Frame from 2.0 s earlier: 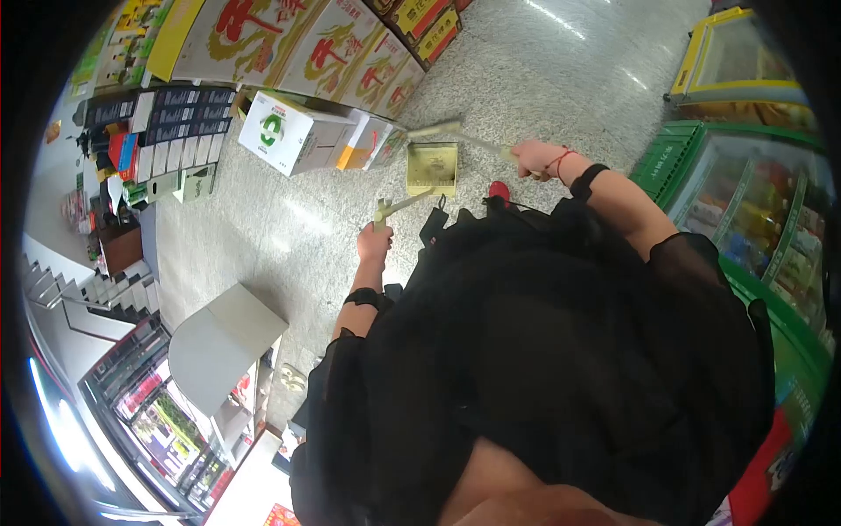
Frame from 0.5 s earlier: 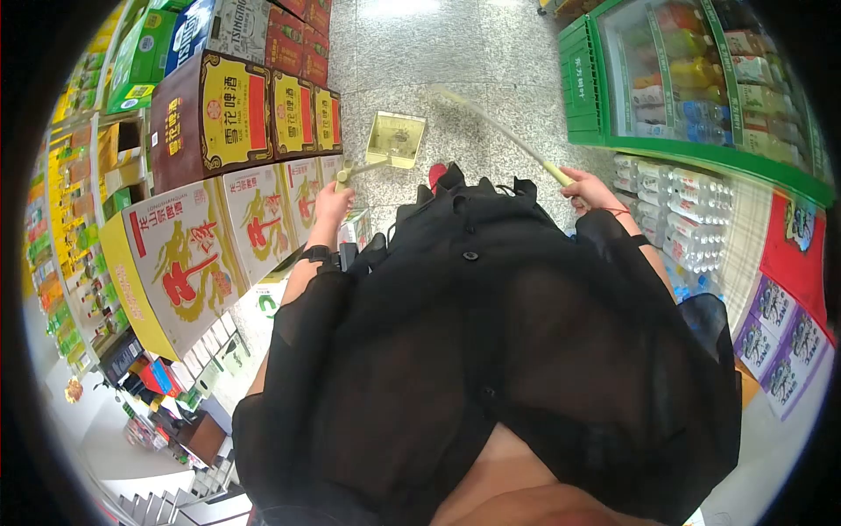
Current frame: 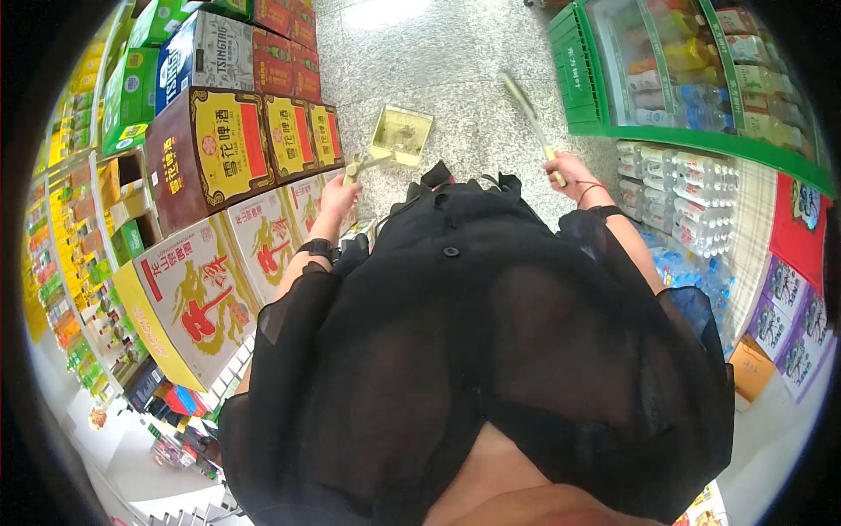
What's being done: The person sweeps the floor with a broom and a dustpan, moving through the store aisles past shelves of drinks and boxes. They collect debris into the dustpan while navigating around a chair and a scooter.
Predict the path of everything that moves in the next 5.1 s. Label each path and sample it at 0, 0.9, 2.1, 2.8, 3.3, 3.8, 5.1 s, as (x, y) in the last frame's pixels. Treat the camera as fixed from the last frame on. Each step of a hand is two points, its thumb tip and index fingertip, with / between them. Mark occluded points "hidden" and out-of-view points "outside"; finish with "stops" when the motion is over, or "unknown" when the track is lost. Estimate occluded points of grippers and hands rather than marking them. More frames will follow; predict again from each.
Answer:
pale green long-handled dustpan: (399, 138) (427, 82) (457, 36) (397, 12) outside outside outside
pale green broom: (532, 118) (556, 32) outside outside outside outside outside
left hand: (358, 186)/(358, 185) (377, 130)/(376, 129) (406, 65)/(404, 67) (371, 49)/(369, 50) (339, 30)/(337, 32) (331, 34)/(327, 37) outside
right hand: (544, 165)/(545, 160) (577, 66)/(579, 65) (568, 25)/(568, 21) outside outside outside outside

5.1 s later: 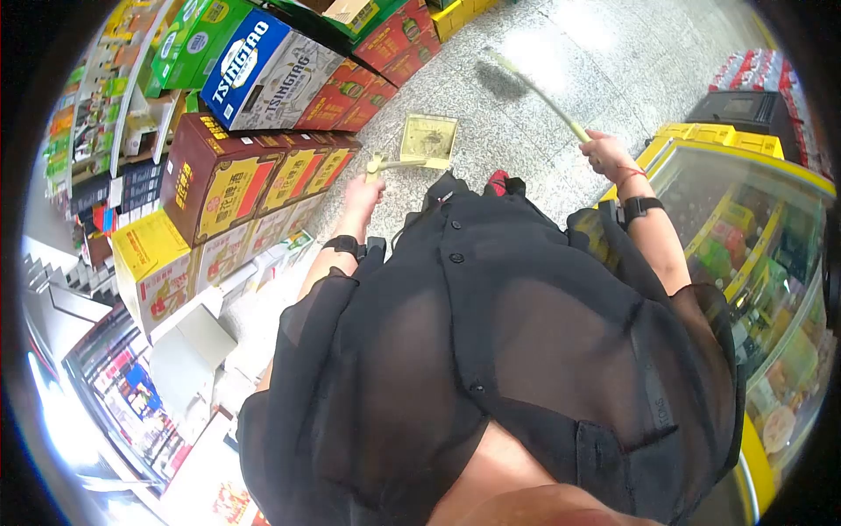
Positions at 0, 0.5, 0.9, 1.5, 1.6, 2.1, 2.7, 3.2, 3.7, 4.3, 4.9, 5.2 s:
pale green long-handled dustpan: (427, 142) (433, 149) (440, 134) (458, 65) (460, 55) (476, 25) (498, 17) (523, 23) (556, 18) (603, 16) (626, 16) (627, 9)
pale green broom: (539, 92) (505, 108) (504, 126) (583, 52) (566, 42) (549, 27) (586, 34) (584, 48) (660, 82) (662, 49) (695, 70) (669, 38)
left hand: (382, 184)/(381, 183) (391, 192)/(388, 193) (399, 166)/(396, 165) (414, 92)/(411, 92) (414, 82)/(411, 80) (422, 40)/(420, 41) (436, 24)/(437, 24) (465, 15)/(465, 15) (518, 16)/(513, 17) (573, 9)/(566, 8) (600, 6)/(595, 6) (608, 3)/(602, 4)
right hand: (583, 146)/(581, 135) (550, 152)/(544, 145) (589, 166)/(575, 151) (596, 81)/(600, 79) (584, 77)/(585, 74) (610, 83)/(604, 74) (584, 68)/(584, 64) (624, 117)/(620, 108) (661, 109)/(663, 109) (705, 106)/(696, 98) (703, 105)/(701, 100) (707, 89)/(697, 81)

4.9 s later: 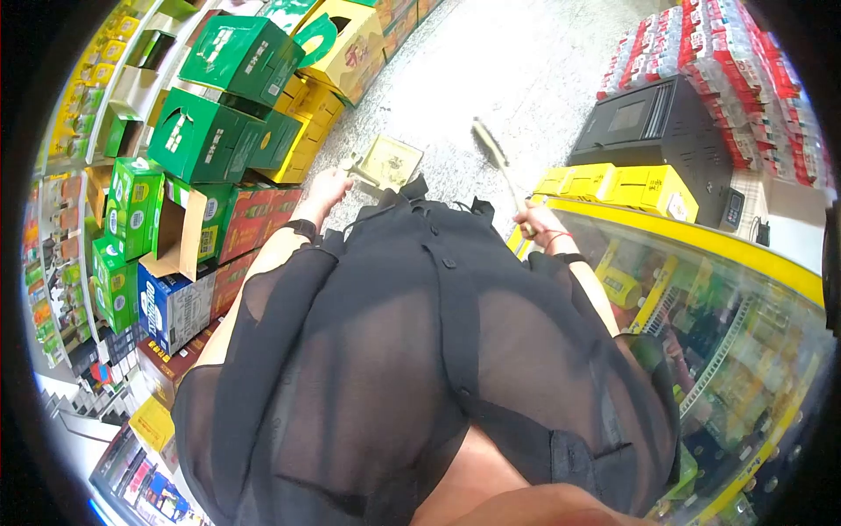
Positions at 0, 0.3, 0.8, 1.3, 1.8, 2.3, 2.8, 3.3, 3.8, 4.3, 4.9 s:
pale green long-handled dustpan: (389, 164) (395, 143) (410, 99) (439, 52) (445, 40) (456, 33) (485, 12) (505, 10) (521, 4) outside outside
pale green broom: (505, 168) (453, 153) (553, 115) (526, 76) (526, 54) (568, 64) (538, 22) (618, 43) (569, 17) (612, 9) outside
left hand: (349, 182)/(348, 181) (365, 161)/(363, 161) (366, 113)/(365, 112) (395, 67)/(393, 67) (405, 49)/(403, 50) (409, 40)/(407, 41) (453, 20)/(449, 21) (468, 14)/(466, 16) (494, 4)/(493, 8) outside outside
right hand: (516, 219)/(516, 208) (509, 206)/(507, 187) (575, 167)/(575, 159) (541, 123)/(540, 118) (571, 104)/(570, 100) (567, 89)/(568, 88) (594, 61)/(583, 58) (618, 56)/(620, 58) (614, 47)/(604, 45) (639, 37)/(636, 37) outside

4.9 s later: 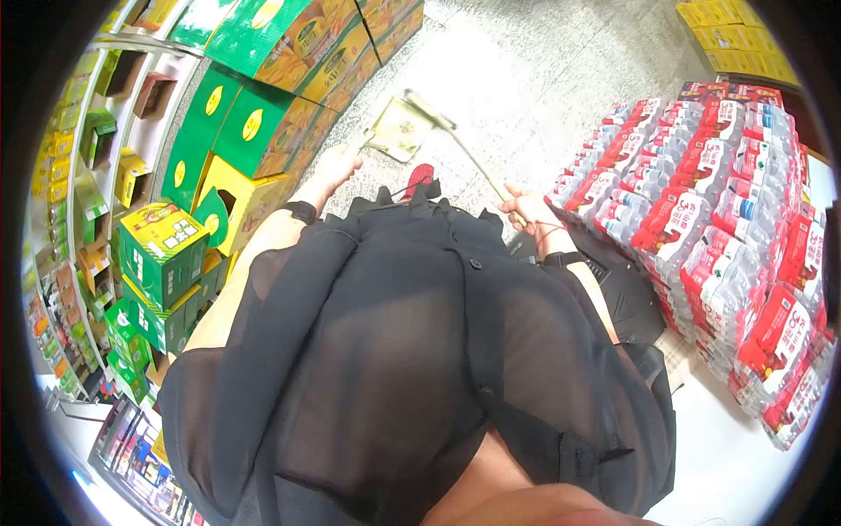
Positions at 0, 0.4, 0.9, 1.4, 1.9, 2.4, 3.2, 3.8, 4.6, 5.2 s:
pale green long-handled dustpan: (398, 131) (406, 110) (430, 89) (470, 65) (500, 48) (511, 22) outside outside outside (663, 3)
pale green broom: (463, 146) (511, 114) (507, 80) (555, 60) (610, 60) (572, 30) (625, 10) (643, 10) (673, 22) (712, 66)
left hand: (363, 143)/(358, 162) (362, 125)/(356, 140) (376, 116)/(373, 113) (424, 83)/(419, 78) (461, 63)/(455, 60) (486, 35)/(480, 35) outside outside outside outside
right hand: (503, 210)/(507, 186) (557, 183)/(557, 164) (530, 135)/(524, 118) (623, 118)/(610, 103) (617, 88)/(613, 82) (633, 79)/(618, 67) (639, 40)/(636, 39) (678, 58)/(669, 54) (700, 56)/(690, 52) (708, 71)/(708, 72)

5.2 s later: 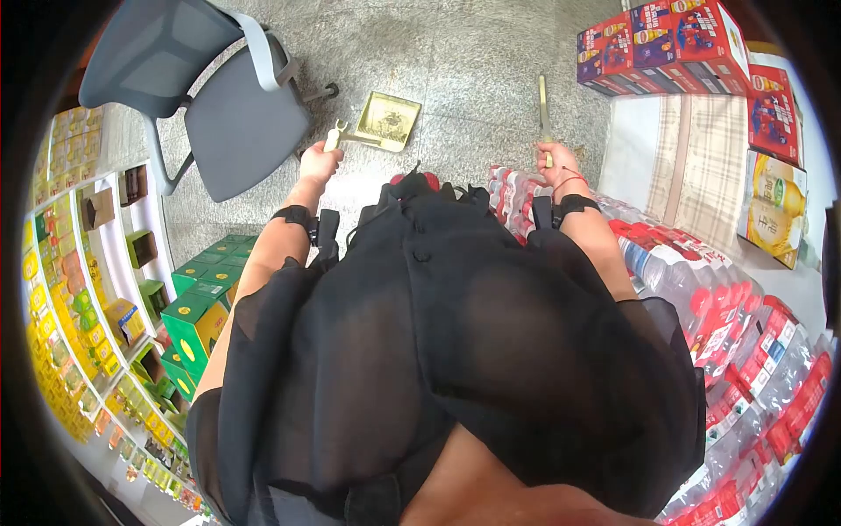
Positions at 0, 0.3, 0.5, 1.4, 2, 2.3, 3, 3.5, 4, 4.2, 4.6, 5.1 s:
pale green long-handled dustpan: (388, 122) (398, 104) (400, 92) (353, 23) (334, 10) outside outside outside outside outside outside outside
pale green broom: (544, 118) (497, 101) (464, 85) outside outside outside outside outside outside outside outside outside
left hand: (339, 155)/(338, 152) (348, 136)/(348, 133) (350, 116)/(351, 112) (325, 49)/(322, 53) (325, 19)/(320, 26) (322, 6)/(320, 14) outside outside outside outside outside outside
right hand: (538, 143)/(540, 142) (503, 142)/(508, 136) (500, 125)/(495, 113) (519, 7)/(521, 8) outside outside outside outside outside outside outside unknown

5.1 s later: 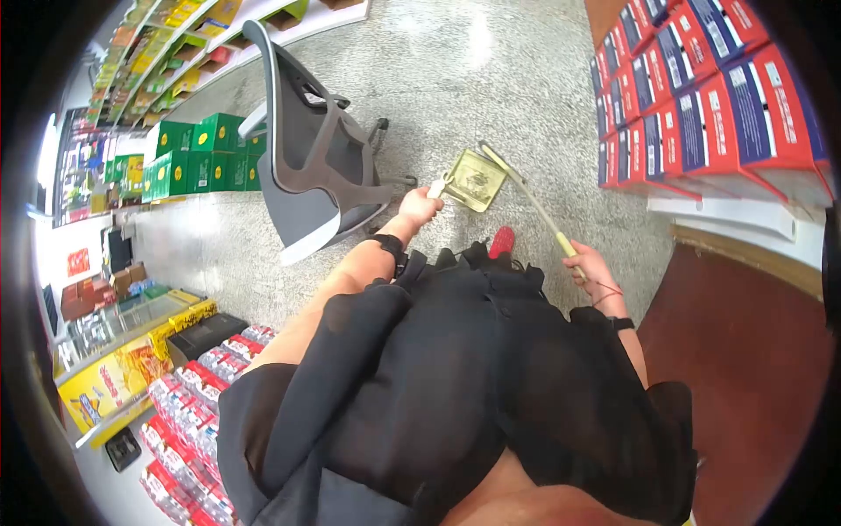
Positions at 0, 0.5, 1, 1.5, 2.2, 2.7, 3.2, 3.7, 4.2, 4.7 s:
pale green long-handled dustpan: (474, 181) (480, 151) (479, 97) (454, 58) (440, 19) (439, 1) outside (343, 1) (317, 11) (288, 23)
pale green broom: (528, 195) (559, 153) (558, 104) (504, 55) outside outside outside outside outside outside
left hand: (440, 205)/(438, 201) (454, 174)/(451, 170) (459, 115)/(454, 112) (423, 74)/(421, 75) (401, 38)/(400, 39) (414, 18)/(414, 20) (373, 7)/(372, 12) (329, 13)/(329, 17) (304, 25)/(304, 29) (284, 35)/(285, 42)
right hand: (566, 262)/(563, 243) (568, 218)/(572, 195) (598, 171)/(598, 158) (535, 98)/(531, 91) (547, 9)/(546, 8) outside outside outside outside outside

